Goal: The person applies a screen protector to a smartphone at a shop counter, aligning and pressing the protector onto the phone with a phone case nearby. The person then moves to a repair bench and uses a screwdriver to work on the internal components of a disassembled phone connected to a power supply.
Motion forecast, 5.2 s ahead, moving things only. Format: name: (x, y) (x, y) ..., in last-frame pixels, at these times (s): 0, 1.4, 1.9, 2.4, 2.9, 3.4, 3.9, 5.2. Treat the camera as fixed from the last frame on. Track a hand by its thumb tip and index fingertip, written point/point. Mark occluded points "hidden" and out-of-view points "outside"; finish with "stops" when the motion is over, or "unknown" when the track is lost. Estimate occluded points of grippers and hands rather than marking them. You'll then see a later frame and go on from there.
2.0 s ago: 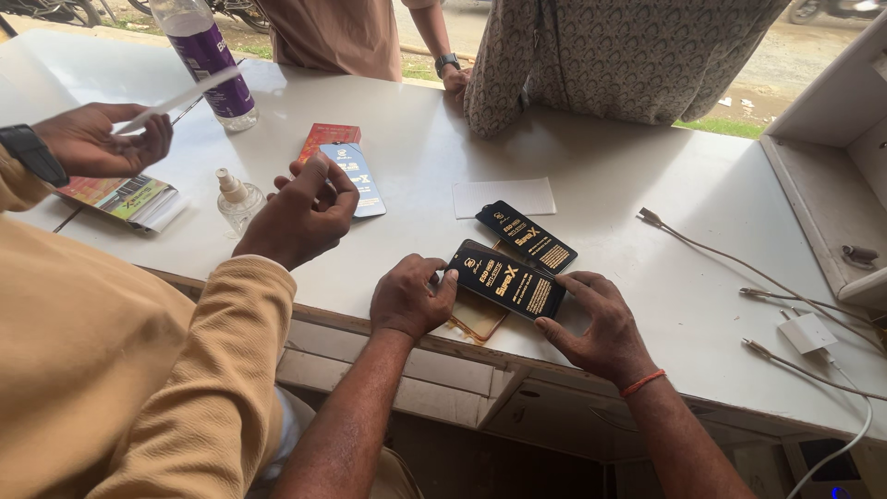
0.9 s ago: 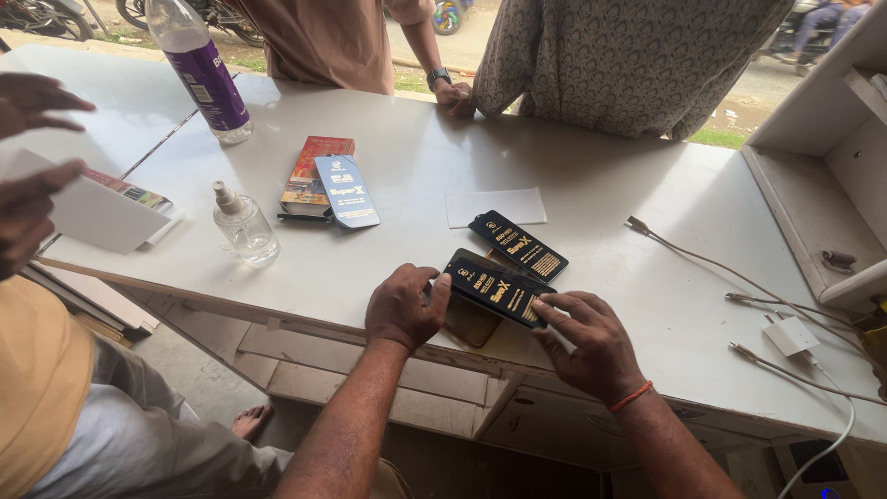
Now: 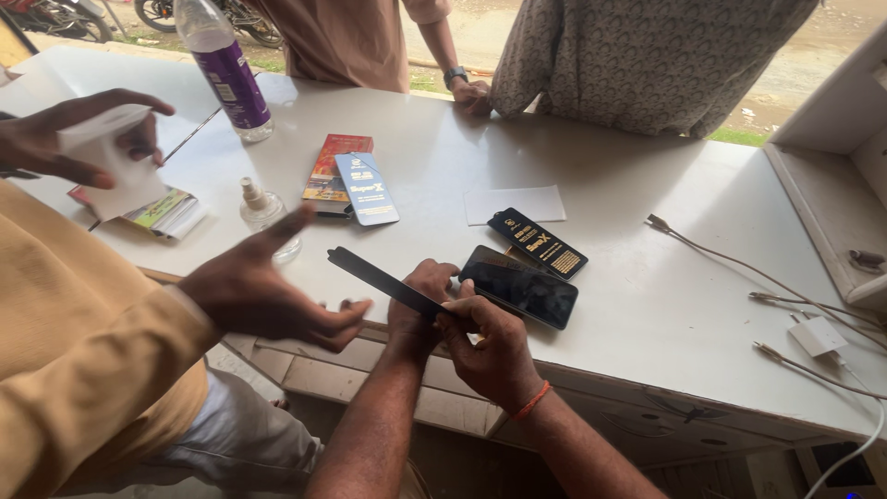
black screen protector with gold lettering: (391, 286) (97, 181) (97, 181) (97, 181) (97, 181) (97, 181) hidden hidden
black screen protector with gold lettering: (538, 243) (531, 239) (535, 236) (514, 279) (519, 286) stops
right hand: (439, 321)/(443, 316) (530, 264)/(571, 241) (536, 263)/(576, 248) (528, 314)/(556, 281) (561, 298)/(573, 275) (581, 302)/(577, 288) (576, 303)/(574, 291) (576, 318)/(577, 283)

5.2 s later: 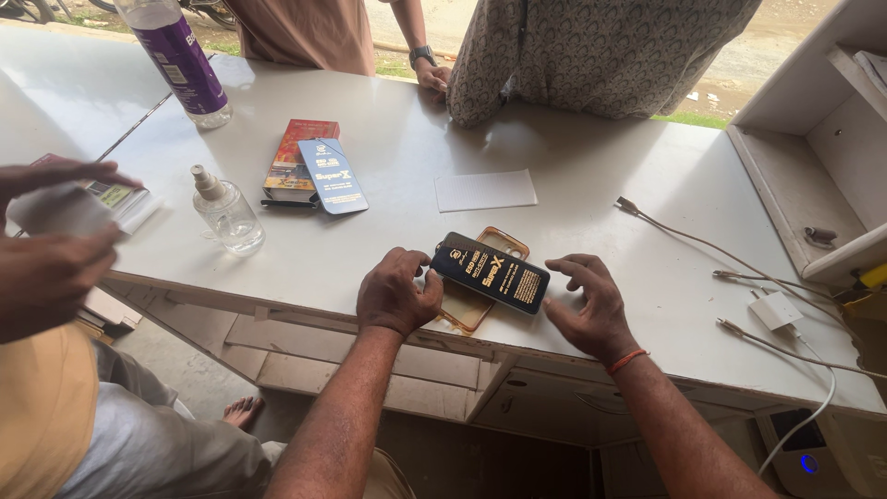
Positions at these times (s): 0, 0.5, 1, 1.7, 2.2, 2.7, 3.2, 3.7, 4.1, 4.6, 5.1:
black screen protector with gold lettering: (489, 272) (489, 272) (490, 271) (489, 270) (490, 271) (490, 272) (489, 271) (491, 271) (491, 272) (494, 261) (513, 239)
left hand: (428, 271)/(425, 266) (423, 274)/(425, 266) (431, 265)/(426, 266) (431, 266)/(427, 267) (441, 272)/(429, 244) (447, 278)/(435, 248) (445, 275)/(431, 244) (443, 271)/(430, 251) (441, 270)/(432, 258) (425, 255)/(426, 253) (424, 263)/(424, 258)
right hand: (548, 302)/(548, 267) (535, 314)/(540, 271) (538, 313)/(542, 272) (534, 313)/(542, 272) (531, 314)/(542, 270) (527, 315)/(540, 274) (536, 314)/(540, 277) (538, 317)/(544, 277) (539, 316)/(542, 279) (553, 289)/(549, 277) (565, 276)/(557, 271)

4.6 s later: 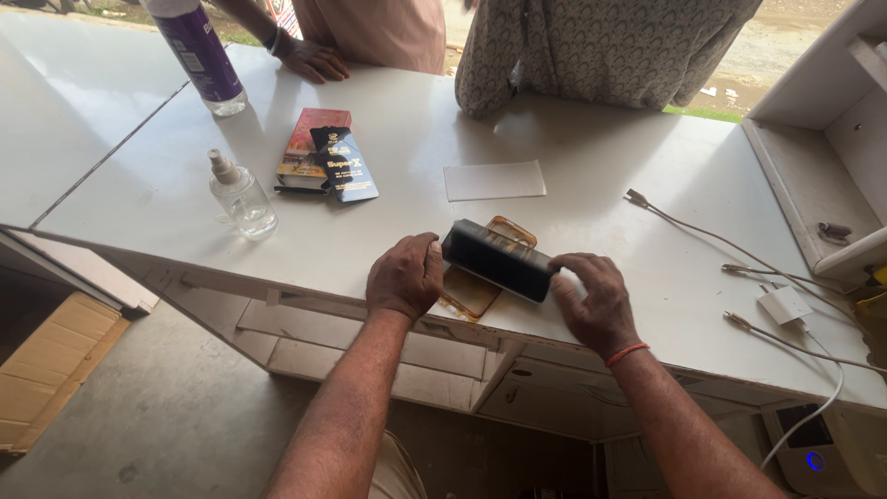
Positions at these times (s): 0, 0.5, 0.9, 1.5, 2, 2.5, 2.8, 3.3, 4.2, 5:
black screen protector with gold lettering: (502, 249) (521, 228) (503, 252) (498, 258) stops
left hand: (433, 242)/(434, 240) (432, 250)/(432, 245) (428, 252)/(431, 245) (440, 251)/(434, 250) (442, 252)/(435, 248) (437, 259)/(435, 248) stops
right hand: (559, 279)/(556, 266) (572, 266)/(563, 261) (554, 288)/(554, 276) (546, 296)/(553, 264) (542, 301)/(544, 278) (542, 302)/(544, 278) (543, 302)/(544, 279) (574, 286)/(566, 270) (575, 287)/(562, 271) (543, 309)/(545, 265)

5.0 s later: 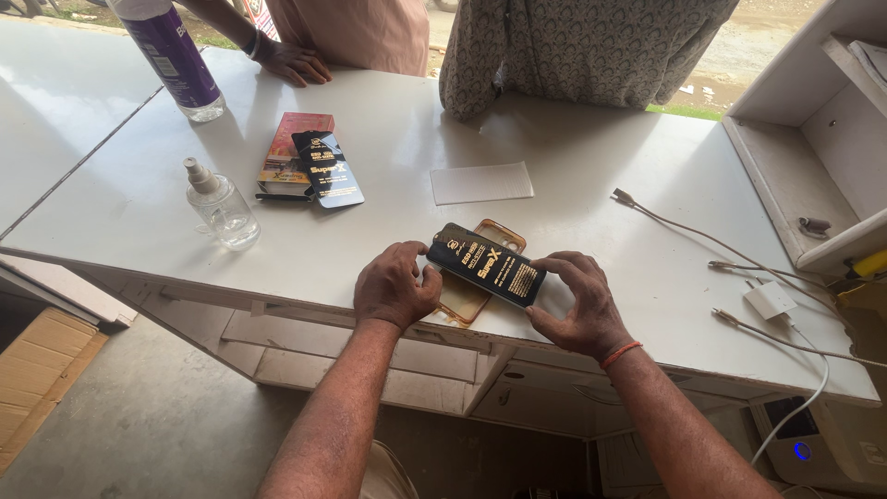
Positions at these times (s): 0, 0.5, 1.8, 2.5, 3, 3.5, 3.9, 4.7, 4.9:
left hand: (423, 268)/(422, 255) (423, 268)/(423, 256) (423, 268)/(418, 248) (439, 271)/(425, 249) (439, 272)/(425, 242) (441, 269)/(427, 241) (441, 270)/(422, 243) (443, 253)/(413, 229) unknown
right hand: (535, 312)/(536, 268) (533, 311)/(536, 267) (510, 316)/(542, 257) (517, 310)/(541, 268) (519, 308)/(539, 276) (521, 305)/(536, 275) (519, 306)/(541, 278) outside outside

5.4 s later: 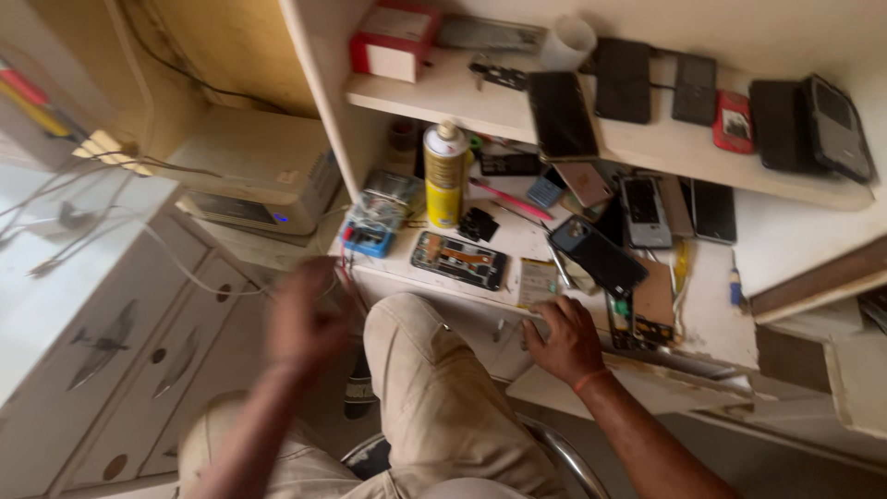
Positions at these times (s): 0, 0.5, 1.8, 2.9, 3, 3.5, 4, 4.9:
disassembled phone with orange flex cable: (459, 261) (459, 261) (483, 308) (463, 332) (466, 333) (476, 306) (465, 288) (470, 279)
left hand: (347, 303)/(332, 270) (486, 331)/(472, 277) (483, 337)/(477, 326) (459, 343)/(465, 325) (461, 343)/(467, 326) (474, 314)/(481, 307) (469, 307)/(469, 301) (492, 299)/(487, 314)
right hand: (526, 323)/(536, 311) (524, 313)/(547, 306) (519, 314)/(548, 308) (527, 310)/(546, 305) (536, 300)/(548, 298) (565, 283)/(572, 283) (568, 284)/(576, 284) (573, 263)/(574, 252)

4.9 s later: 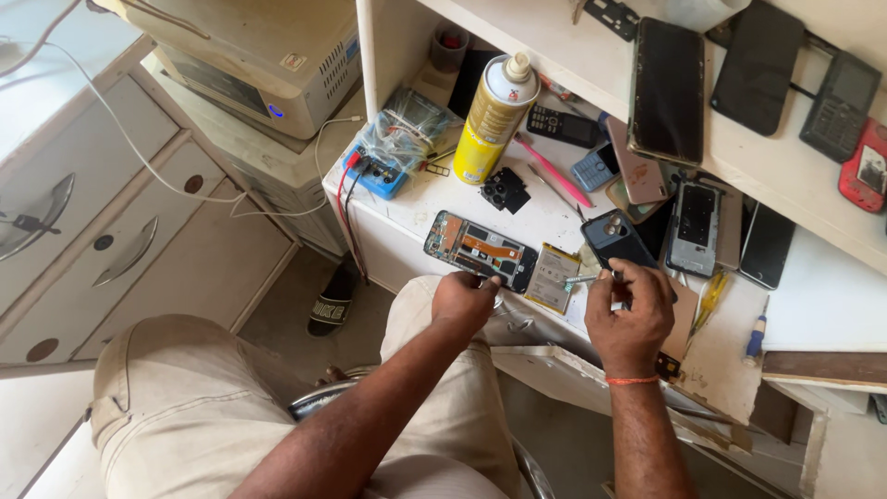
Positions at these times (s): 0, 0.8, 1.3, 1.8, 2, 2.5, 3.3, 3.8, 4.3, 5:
slim silver precision screwdriver: (593, 277) (582, 260) (545, 240) (546, 241) (545, 243) (546, 233) (505, 201) (500, 198) (490, 203) hidden
left hand: (498, 278)/(487, 292) (463, 259)/(430, 222) (450, 262)/(437, 219) (441, 287)/(436, 229) (438, 294)/(437, 233) (431, 297)/(440, 235) (413, 297)/(442, 236) (411, 299)/(442, 237) (404, 305)/(442, 237) (403, 309)/(441, 238)
right hand: (607, 274)/(614, 262) (559, 269)/(614, 239) (521, 255)/(574, 216) (521, 253)/(570, 212) (520, 253)/(570, 211) (523, 239)/(575, 201) (486, 210)/(521, 164) (481, 210)/(512, 164) (476, 213)/(486, 184) (479, 208)/(497, 202)

